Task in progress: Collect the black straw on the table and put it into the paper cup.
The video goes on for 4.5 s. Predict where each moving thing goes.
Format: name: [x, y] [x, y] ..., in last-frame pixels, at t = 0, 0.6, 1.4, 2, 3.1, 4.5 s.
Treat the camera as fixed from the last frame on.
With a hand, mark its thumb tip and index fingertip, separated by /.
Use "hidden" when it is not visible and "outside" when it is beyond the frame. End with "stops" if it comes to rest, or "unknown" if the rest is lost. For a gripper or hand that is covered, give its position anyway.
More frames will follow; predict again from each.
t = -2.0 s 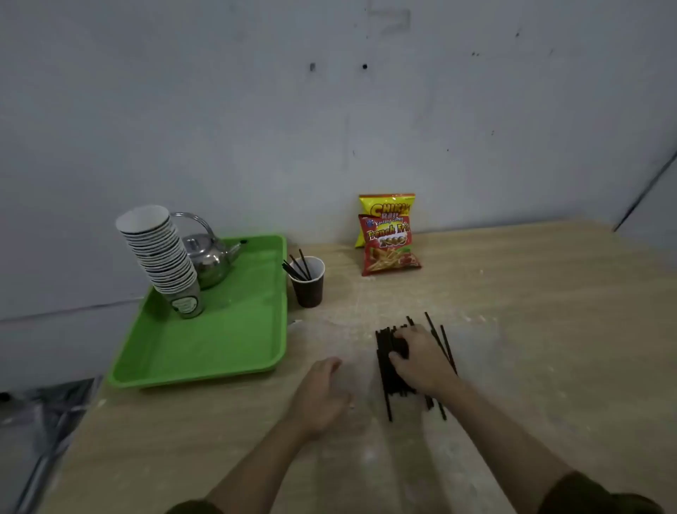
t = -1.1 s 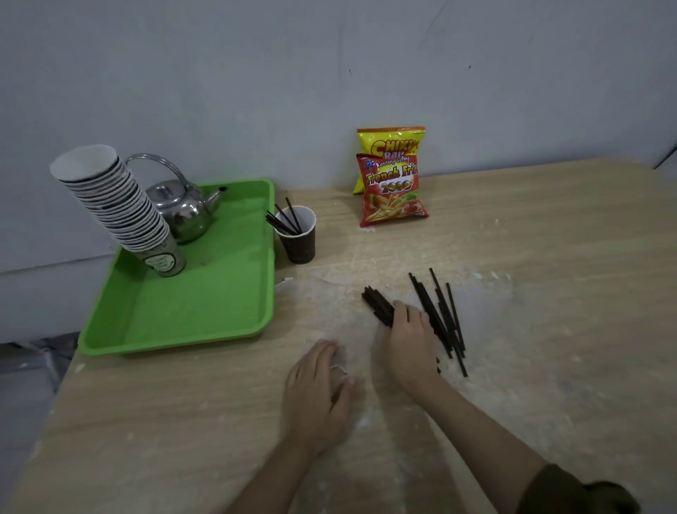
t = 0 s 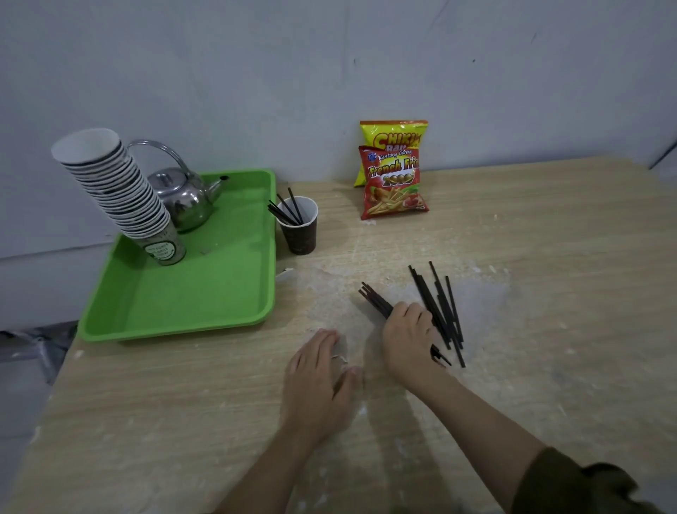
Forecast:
bundle of black straws: [403, 322] [402, 308] [388, 256] [371, 270] [351, 273] [296, 190]
left hand: [356, 364]/[337, 328] [354, 364]/[339, 333] [375, 311]/[378, 298] [355, 303]/[351, 269] [361, 234]/[369, 251] [316, 172]/[315, 174]
right hand: [403, 326]/[390, 337] [400, 318]/[403, 311] [376, 252]/[371, 240] [363, 284]/[359, 264] [343, 307]/[351, 308] [335, 306]/[329, 296]

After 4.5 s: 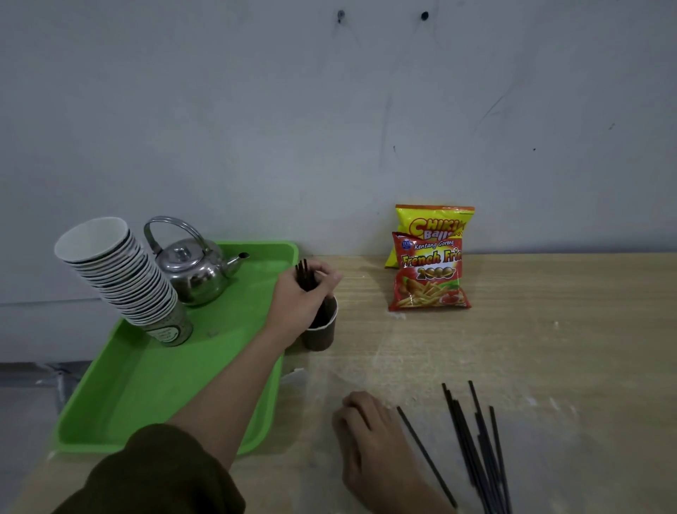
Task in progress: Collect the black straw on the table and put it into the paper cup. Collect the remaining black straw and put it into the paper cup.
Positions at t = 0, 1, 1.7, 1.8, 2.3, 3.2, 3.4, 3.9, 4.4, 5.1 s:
bundle of black straws: [478, 450] [478, 450] [447, 458] [443, 461] [448, 476] [458, 407] [452, 431] [425, 425] [383, 437] [305, 318]
left hand: [338, 271]/[336, 274] [358, 346]/[362, 325] [382, 488]/[381, 448] [382, 489]/[382, 448] [380, 488]/[381, 446] [379, 487]/[381, 449] [380, 487]/[381, 450] [383, 479]/[385, 453] [393, 439]/[408, 432] [315, 306]/[317, 291]
right hand: [345, 437]/[339, 421] [370, 433]/[362, 420] [419, 463]/[438, 434] [428, 473]/[432, 437] [440, 470]/[431, 463] [438, 390]/[434, 397] [428, 413]/[442, 396] [402, 424]/[416, 455] [360, 460]/[352, 444] [332, 451]/[354, 409]

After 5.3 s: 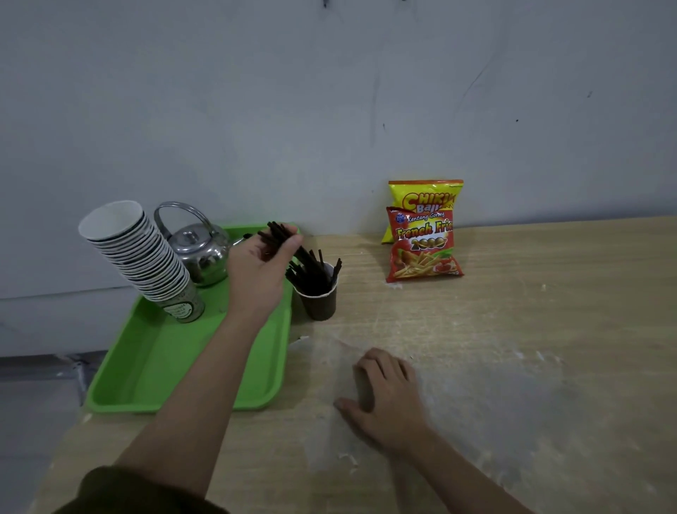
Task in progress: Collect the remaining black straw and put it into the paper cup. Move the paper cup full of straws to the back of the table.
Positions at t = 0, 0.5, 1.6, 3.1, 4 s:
bundle of black straws: [294, 251] [285, 237] hidden hidden hidden
dark brown paper cup: [318, 296] [318, 296] [318, 296] [318, 234] [312, 232]
left hand: [297, 237]/[295, 222] [277, 224]/[276, 214] [311, 250]/[312, 239] [287, 263]/[294, 254] [314, 241]/[292, 220]
right hand: [337, 398]/[356, 369] [336, 397]/[355, 368] [338, 396]/[354, 368] [305, 248]/[324, 220] [314, 249]/[328, 228]

